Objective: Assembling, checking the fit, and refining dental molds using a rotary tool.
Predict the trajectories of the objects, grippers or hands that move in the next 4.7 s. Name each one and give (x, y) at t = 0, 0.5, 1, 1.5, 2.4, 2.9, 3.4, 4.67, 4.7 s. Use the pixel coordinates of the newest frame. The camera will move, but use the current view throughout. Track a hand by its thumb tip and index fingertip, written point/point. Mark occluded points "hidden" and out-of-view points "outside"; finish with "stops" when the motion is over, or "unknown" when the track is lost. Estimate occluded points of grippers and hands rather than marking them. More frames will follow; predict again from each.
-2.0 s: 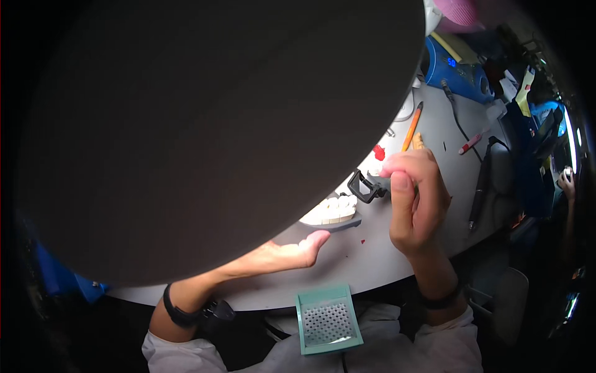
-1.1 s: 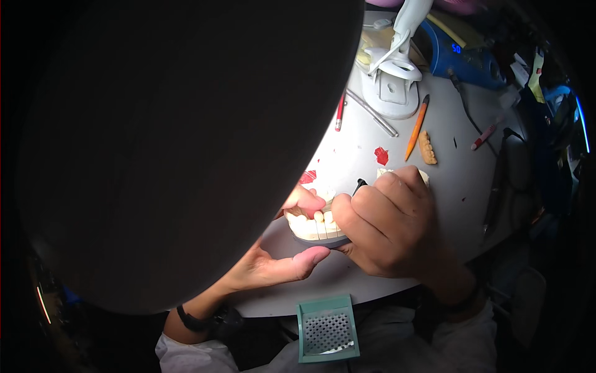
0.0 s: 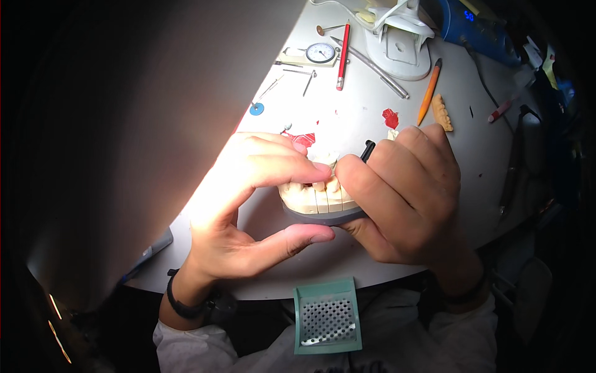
dental casts on black hinged articulator: (328, 194) (328, 197) (329, 197) (329, 197) (330, 196) (330, 195) (330, 196) (353, 215) (356, 215)
right hand: (329, 210)/(350, 166) (327, 210)/(351, 166) (330, 207)/(352, 166) (329, 210)/(352, 168) (331, 212)/(354, 170) (329, 215)/(354, 171) (326, 216)/(356, 171) (344, 202)/(334, 181) (345, 197)/(337, 185)

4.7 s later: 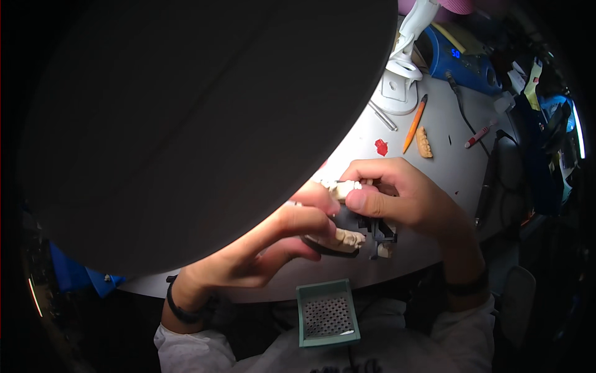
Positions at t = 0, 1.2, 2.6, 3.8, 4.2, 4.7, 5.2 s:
dental casts on black hinged articulator: (354, 222) (312, 238) (311, 229) (347, 191) (373, 210) stops
left hand: (320, 262)/(325, 237) (276, 184)/(287, 170) (276, 190)/(287, 167) (295, 180)/(293, 155) (314, 234)/(300, 200) (317, 222)/(332, 211) (322, 212)/(331, 204)
right hand: (347, 208)/(337, 200) (348, 199)/(305, 211) (340, 196)/(317, 222) (427, 168)/(410, 155) (444, 181)/(443, 174) (445, 180)/(442, 177) (436, 185)/(435, 171)

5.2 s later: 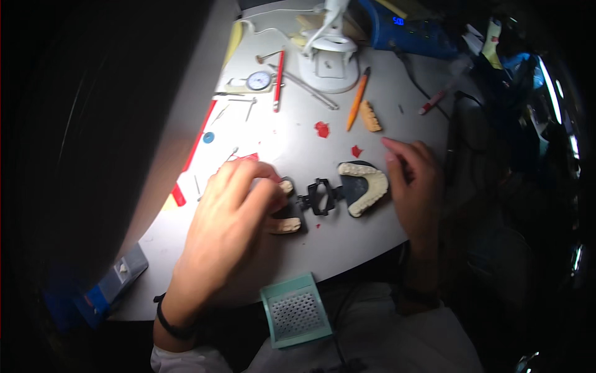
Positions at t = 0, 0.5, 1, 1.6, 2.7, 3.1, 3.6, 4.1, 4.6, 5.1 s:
small ivory dental crown: (260, 208) (254, 208) (274, 221) (286, 234) (299, 228) (295, 231) (292, 229) (289, 229) (289, 229) hidden
black rotary handpiece: (450, 159) (450, 159) (434, 188) (361, 220) (353, 220) (349, 221) (348, 218) (347, 218) (410, 223) (465, 195)
left hand: (266, 208)/(273, 197) (244, 212)/(244, 192) (264, 223)/(260, 210) (272, 239)/(266, 225) (273, 234)/(271, 223) (270, 234)/(268, 223) (273, 232)/(271, 221) (271, 230)/(270, 218) (266, 233)/(258, 221) (272, 237)/(261, 221)
right hand: (393, 156)/(389, 142) (459, 153)/(465, 149) (489, 190)/(439, 158) (381, 220)/(342, 202) unknown

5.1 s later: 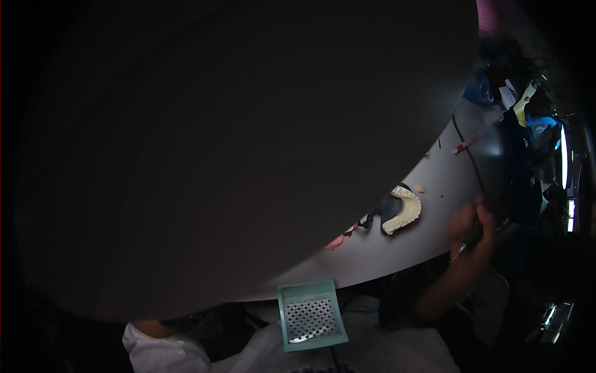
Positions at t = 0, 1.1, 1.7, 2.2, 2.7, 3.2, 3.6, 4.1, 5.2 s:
dental casts on black hinged articulator: (384, 214) (384, 214) (384, 214) (384, 214) (384, 214) (363, 213) (365, 199) (358, 196) (330, 206)
small ivory dental crown: hidden hidden hidden (309, 228) hidden hidden hidden hidden (325, 196)
small ivory dental crown: (419, 188) (427, 189) (431, 192) (424, 199) (417, 207) (408, 216) (392, 225) (329, 229) (344, 206)
black rotary handpiece: (473, 235) hidden hidden hidden hidden (469, 207) stops
left hand: (319, 239)/(313, 221) (301, 232)/(313, 220) (301, 232)/(308, 219) (296, 241)/(309, 222) (305, 241)/(301, 225) (299, 239)/(306, 221) (311, 228)/(318, 209) (307, 232)/(320, 222) (320, 237)/(318, 187)
right hand: (483, 208)/(472, 200) (422, 192)/(424, 181) (423, 194)/(427, 178) (414, 202)/(423, 191) (411, 203)/(422, 194) (399, 210)/(410, 200) (374, 215)/(384, 207) (338, 228)/(337, 222) (339, 217)/(342, 190)

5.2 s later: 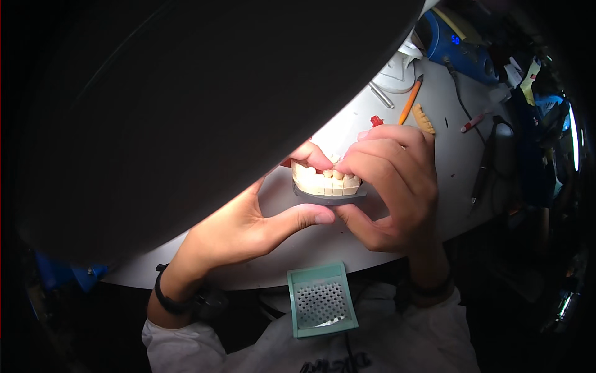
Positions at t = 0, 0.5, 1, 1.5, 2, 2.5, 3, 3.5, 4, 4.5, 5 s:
dental casts on black hinged articulator: (331, 181) (328, 180) (327, 181) (326, 184) (325, 178) (325, 180) (326, 179) (327, 175) (348, 159) (365, 155) (357, 175)
left hand: (326, 216)/(320, 164) (321, 210)/(322, 165) (320, 211)/(318, 161) (321, 216)/(318, 165) (320, 207)/(316, 150) (319, 210)/(321, 159) (325, 208)/(321, 154) (320, 205)/(323, 156) (307, 201)/(320, 153) (310, 199)/(301, 129) (221, 185)/(242, 153)
right hand: (345, 196)/(344, 166) (346, 195)/(350, 164) (344, 198)/(348, 163) (346, 206)/(344, 171) (341, 196)/(350, 161) (337, 198)/(355, 165) (340, 196)/(356, 165) (339, 195)/(360, 159) (353, 184)/(384, 98) (359, 172)/(387, 105) (347, 237)/(389, 115)

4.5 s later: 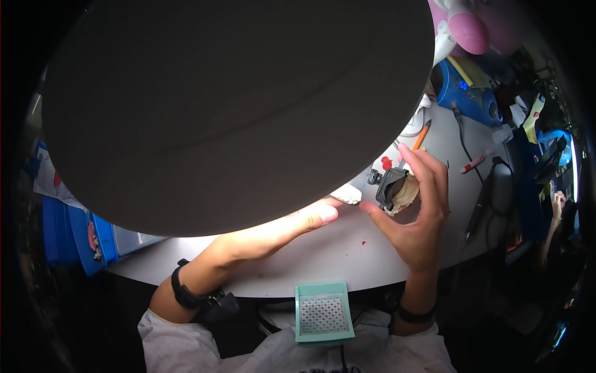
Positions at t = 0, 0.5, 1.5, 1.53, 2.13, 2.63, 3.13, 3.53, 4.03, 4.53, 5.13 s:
dental casts on black hinged articulator: (377, 189) (367, 207) (319, 247) (320, 249) (334, 241) (334, 240) (339, 242) (343, 242) (350, 234) (333, 227) (330, 228)
left hand: (328, 222)/(326, 161) (250, 199)/(272, 175) (293, 205)/(307, 192) (295, 205)/(311, 189) (323, 219)/(350, 198) (320, 216)/(346, 201) (314, 207)/(338, 190) (323, 228)/(331, 202) (328, 227)/(332, 199) (323, 215)/(323, 191) (323, 209)/(325, 192)
right hand: (370, 204)/(399, 150) (357, 255)/(400, 158) (339, 276)/(353, 204) (340, 276)/(354, 205) (346, 267)/(377, 206) (345, 269)/(374, 207) (346, 277)/(375, 211) (351, 270)/(375, 208) (355, 247)/(365, 204) (348, 243)/(361, 198) (352, 240)/(357, 200)

